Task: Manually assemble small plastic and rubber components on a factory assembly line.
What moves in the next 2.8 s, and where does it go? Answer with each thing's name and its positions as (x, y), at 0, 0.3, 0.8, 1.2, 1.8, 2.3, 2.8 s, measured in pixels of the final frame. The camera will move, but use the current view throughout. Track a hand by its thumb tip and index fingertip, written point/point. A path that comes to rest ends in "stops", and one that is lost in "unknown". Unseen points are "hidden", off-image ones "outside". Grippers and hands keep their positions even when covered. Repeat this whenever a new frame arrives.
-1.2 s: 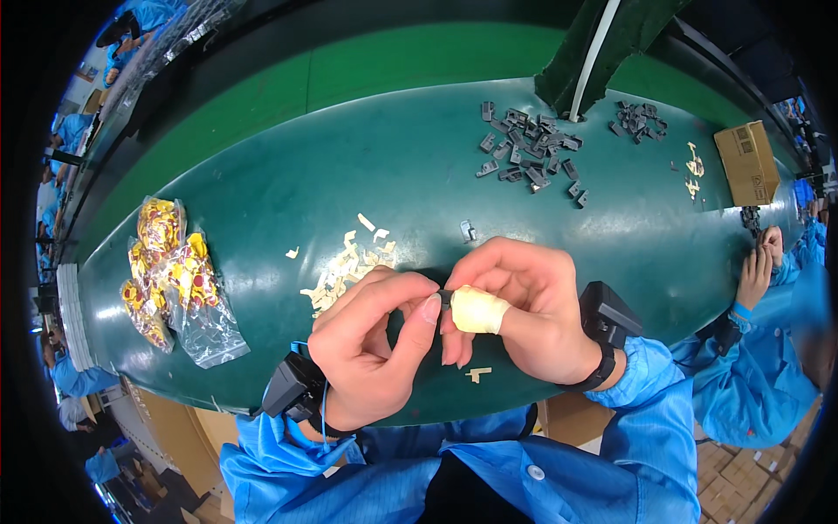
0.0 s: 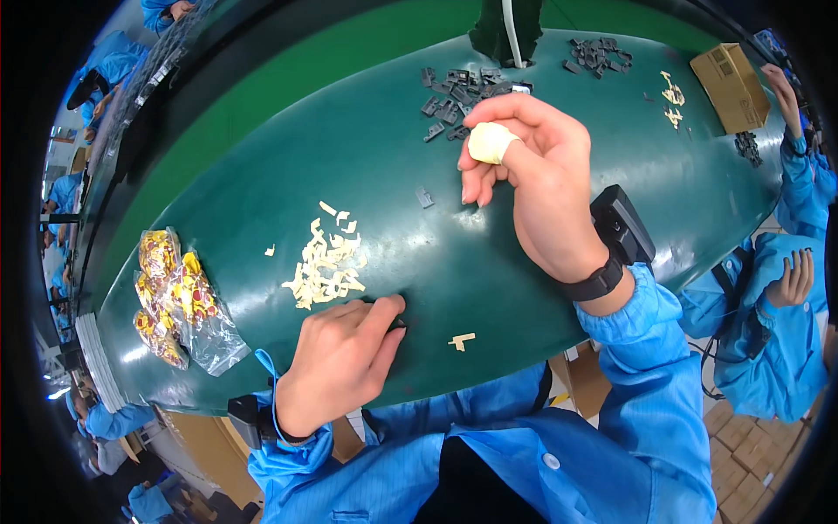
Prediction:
small cream rubber strip piece: (461, 341) (461, 341) (461, 338) (438, 345) (411, 352) (393, 286) (392, 304)
left hand: (396, 335)/(403, 313) (423, 341)/(432, 318) (448, 352)/(458, 329) (422, 355)/(434, 343) (401, 353)/(403, 347) (388, 294)/(387, 277) (401, 315)/(404, 264)
right hand: (489, 140)/(470, 127) (493, 145)/(471, 131) (488, 137)/(468, 128) (441, 147)/(435, 143) (412, 189)/(397, 186) (414, 281)/(403, 282) (410, 294)/(407, 295)

